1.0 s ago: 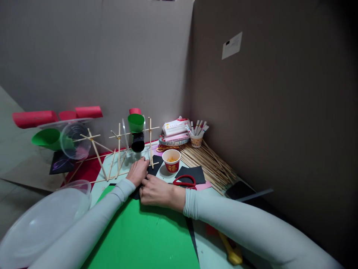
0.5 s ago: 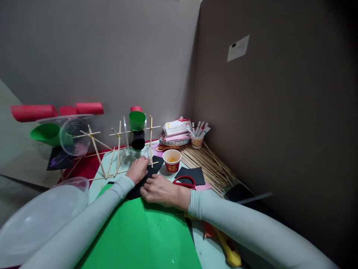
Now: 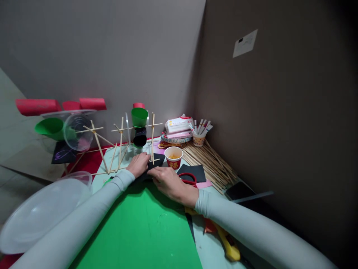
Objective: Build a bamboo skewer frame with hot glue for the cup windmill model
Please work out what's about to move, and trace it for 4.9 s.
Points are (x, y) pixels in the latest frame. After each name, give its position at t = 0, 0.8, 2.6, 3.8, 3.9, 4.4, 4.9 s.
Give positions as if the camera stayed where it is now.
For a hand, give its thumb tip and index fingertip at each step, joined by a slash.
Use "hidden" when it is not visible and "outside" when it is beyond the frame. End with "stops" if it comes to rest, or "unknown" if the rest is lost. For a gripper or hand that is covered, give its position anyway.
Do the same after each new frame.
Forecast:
black paper strip: (149, 169) (138, 226) (133, 233) stops
green and black cup windmill on skewer frame: (140, 137) (140, 137) (138, 131) (136, 130) (136, 130) (137, 132) (137, 133)
left hand: (152, 166)/(149, 161) (150, 168)/(148, 163) (124, 140)/(117, 129) (121, 143)/(118, 131) (121, 143)/(117, 129) (120, 144)/(115, 128) (119, 147)/(116, 137)
right hand: (155, 178)/(149, 178) (131, 249)/(135, 248) (142, 137)/(142, 130) (151, 141)/(148, 122) (153, 140)/(150, 122) (151, 154)/(152, 150) (156, 154)/(158, 149)

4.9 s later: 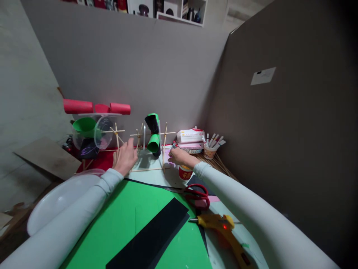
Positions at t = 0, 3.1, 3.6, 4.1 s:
left hand: (137, 151)/(134, 140) (163, 171)/(161, 166) stops
right hand: (169, 161)/(170, 156) (161, 159)/(162, 157) (161, 161)/(162, 158) (167, 156)/(170, 158)

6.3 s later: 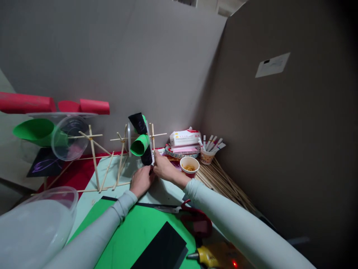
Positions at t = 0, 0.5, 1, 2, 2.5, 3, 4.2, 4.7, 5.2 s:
left hand: (157, 174)/(153, 172) (157, 173)/(153, 172) (158, 171)/(153, 171) (158, 174)/(155, 171) (159, 176)/(156, 171) (159, 174)/(155, 169) (159, 176)/(155, 172) (150, 178)/(147, 174) (151, 184)/(147, 180)
right hand: (148, 166)/(149, 159) (148, 166)/(149, 159) (157, 178)/(159, 174) (149, 179)/(152, 172) unknown

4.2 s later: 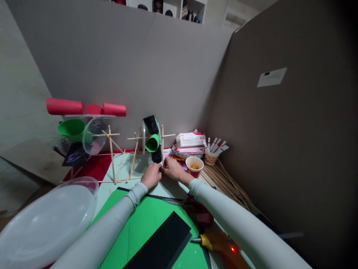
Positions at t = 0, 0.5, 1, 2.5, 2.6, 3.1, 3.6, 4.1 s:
left hand: (166, 173)/(163, 169) (158, 174)/(155, 170) (159, 179)/(156, 176) (147, 165)/(143, 164) (143, 162)/(138, 160) (142, 165)/(137, 163) stops

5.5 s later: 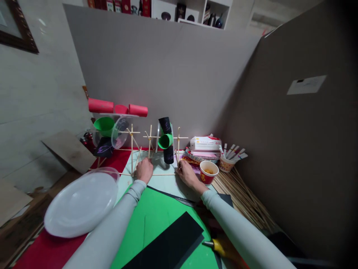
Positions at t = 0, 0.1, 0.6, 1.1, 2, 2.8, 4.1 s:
green and black cup windmill on skewer frame: (165, 141) (167, 141) (165, 142) (168, 140) (170, 140) (170, 141) (174, 142)
right hand: (174, 169)/(175, 165) (174, 169)/(175, 165) (174, 170)/(176, 165) (175, 170)/(177, 165) (176, 178)/(177, 177) (176, 172)/(178, 167) (177, 200)/(177, 198)

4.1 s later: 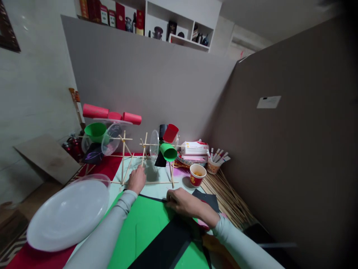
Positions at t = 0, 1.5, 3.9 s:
black paper strip: (165, 243) (165, 243) outside
green and black cup windmill on skewer frame: (166, 147) (160, 147) (158, 150)
right hand: (169, 202)/(169, 201) (147, 182)/(146, 184) (181, 247)/(178, 256)

